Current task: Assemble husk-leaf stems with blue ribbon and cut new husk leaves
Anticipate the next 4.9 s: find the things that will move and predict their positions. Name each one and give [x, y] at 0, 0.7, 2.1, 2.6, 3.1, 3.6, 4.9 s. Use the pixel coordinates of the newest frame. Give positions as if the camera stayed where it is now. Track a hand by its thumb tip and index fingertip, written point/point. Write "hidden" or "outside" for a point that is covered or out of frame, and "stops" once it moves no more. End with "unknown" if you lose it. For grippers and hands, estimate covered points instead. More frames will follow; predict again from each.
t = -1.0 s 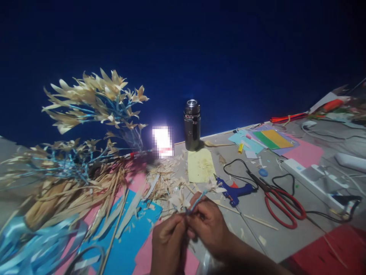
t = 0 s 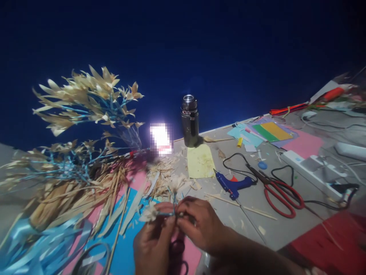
husk flower sprig with blue stems: [169, 209] [125, 211] [159, 189] [163, 192] [173, 196] [173, 197] [178, 191]
single husk flower on blue stem: hidden [180, 194] [181, 207] [193, 183] [192, 185] [189, 183] [187, 181]
left hand: [172, 211]/[169, 214] [135, 218]/[128, 219] [173, 199]/[166, 199] [174, 200]/[166, 199] [182, 201]/[181, 201] [183, 202]/[177, 208] [189, 207]/[184, 208]
right hand: [180, 218]/[176, 219] [183, 208]/[190, 211] [184, 208]/[186, 210] [185, 202]/[188, 201] [183, 205]/[186, 206] [180, 207]/[182, 201] [184, 197]/[186, 198]

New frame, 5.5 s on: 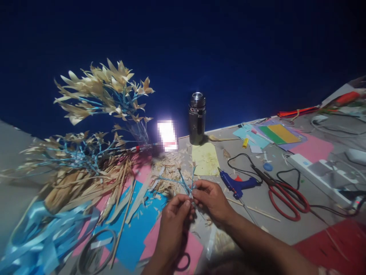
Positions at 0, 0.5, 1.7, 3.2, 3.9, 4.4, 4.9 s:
husk flower sprig with blue stems: [184, 186] [184, 187] [185, 185] [195, 186] [194, 188] [195, 181] [192, 187]
left hand: [193, 200]/[191, 204] [193, 200]/[190, 203] [194, 201]/[190, 203] [193, 196]/[198, 201] [197, 206]/[196, 212] [191, 200]/[196, 204] [194, 204]/[187, 216]
right hand: [191, 191]/[192, 192] [191, 191]/[192, 193] [191, 192]/[196, 194] [193, 196]/[190, 193] [193, 200]/[188, 201] [194, 197]/[191, 196] [192, 197]/[193, 197]

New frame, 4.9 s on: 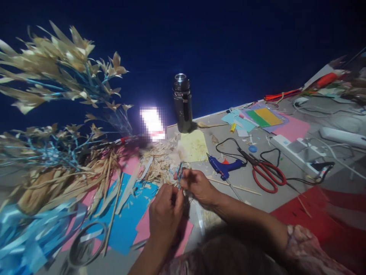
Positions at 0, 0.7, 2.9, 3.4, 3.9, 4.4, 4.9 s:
husk flower sprig with blue stems: [179, 174] [180, 172] [176, 163] [166, 163] [161, 176] [164, 172] [168, 174]
left hand: [182, 190]/[175, 201] [186, 205]/[183, 210] [183, 184]/[185, 192] [169, 177]/[171, 177] [171, 176]/[173, 181] [171, 175]/[173, 179] [174, 190]/[179, 182]
right hand: [177, 183]/[179, 184] [181, 190]/[175, 192] [180, 175]/[179, 176] [177, 177]/[179, 184] [178, 182]/[179, 188] [179, 183]/[178, 188] [181, 179]/[181, 175]

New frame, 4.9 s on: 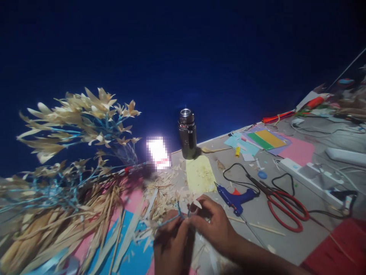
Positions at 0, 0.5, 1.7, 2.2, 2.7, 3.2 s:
husk flower sprig with blue stems: [177, 212] [181, 210] [205, 166] [191, 183] [184, 196] [176, 205]
single husk flower on blue stem: hidden hidden [181, 213] [179, 209] [149, 211] [158, 205]
left hand: [184, 232]/[189, 220] [189, 223]/[187, 224] [185, 222]/[185, 240] [186, 221]/[187, 235] [168, 222]/[165, 230] [180, 219]/[178, 224]
right hand: [193, 218]/[192, 213] [191, 216]/[192, 216] [208, 195]/[209, 198] [200, 208]/[199, 209] [192, 216]/[195, 218] [188, 227]/[189, 229]

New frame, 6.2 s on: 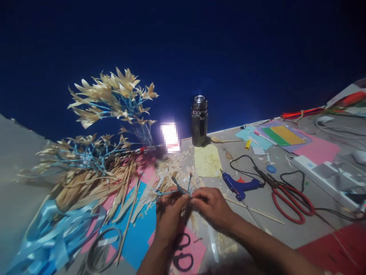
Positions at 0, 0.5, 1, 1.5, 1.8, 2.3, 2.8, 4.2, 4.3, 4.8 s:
husk flower sprig with blue stems: [181, 189] [182, 186] [183, 185] [192, 188] [193, 188] [191, 188] [185, 184] stops
single husk flower on blue stem: [164, 194] [166, 193] hidden hidden hidden hidden [168, 189] [166, 185] [166, 185] [193, 175]
left hand: [187, 193]/[185, 195] [187, 193]/[183, 197] [187, 194]/[180, 197] [199, 201]/[191, 200] [201, 204]/[195, 201] [198, 199]/[195, 200] [189, 192]/[182, 194] [191, 197]/[188, 198] [190, 195]/[188, 198] [191, 194]/[186, 201]
right hand: [193, 201]/[192, 207] [193, 203]/[196, 209] [192, 208]/[194, 211] [194, 198]/[195, 193] [195, 195]/[198, 194] [194, 197]/[195, 194] [191, 201]/[196, 198] [191, 200]/[195, 199] [191, 199]/[196, 198] [194, 192]/[196, 194]

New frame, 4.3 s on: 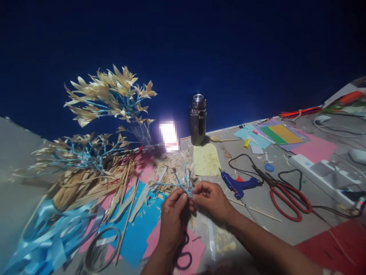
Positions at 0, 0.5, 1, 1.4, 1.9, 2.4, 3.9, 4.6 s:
husk flower sprig with blue stems: [182, 184] [182, 185] [174, 190] [184, 184] [191, 183] [196, 183] [183, 183] [190, 189]
single husk flower on blue stem: [165, 184] [192, 174] [217, 164] [216, 160] [221, 158] [235, 159] [202, 192] [204, 185]
left hand: [188, 194]/[187, 197] [189, 192]/[185, 199] [189, 194]/[185, 195] [188, 191]/[183, 188] [193, 196]/[187, 193] [193, 196]/[189, 192] [187, 192]/[186, 201] [195, 198]/[194, 211]
right hand: [189, 198]/[194, 197] [192, 191]/[194, 193] [208, 173]/[211, 178] [209, 172]/[212, 176] [215, 166]/[217, 170] [222, 172]/[223, 174] [192, 204]/[196, 202] [192, 204]/[193, 198]

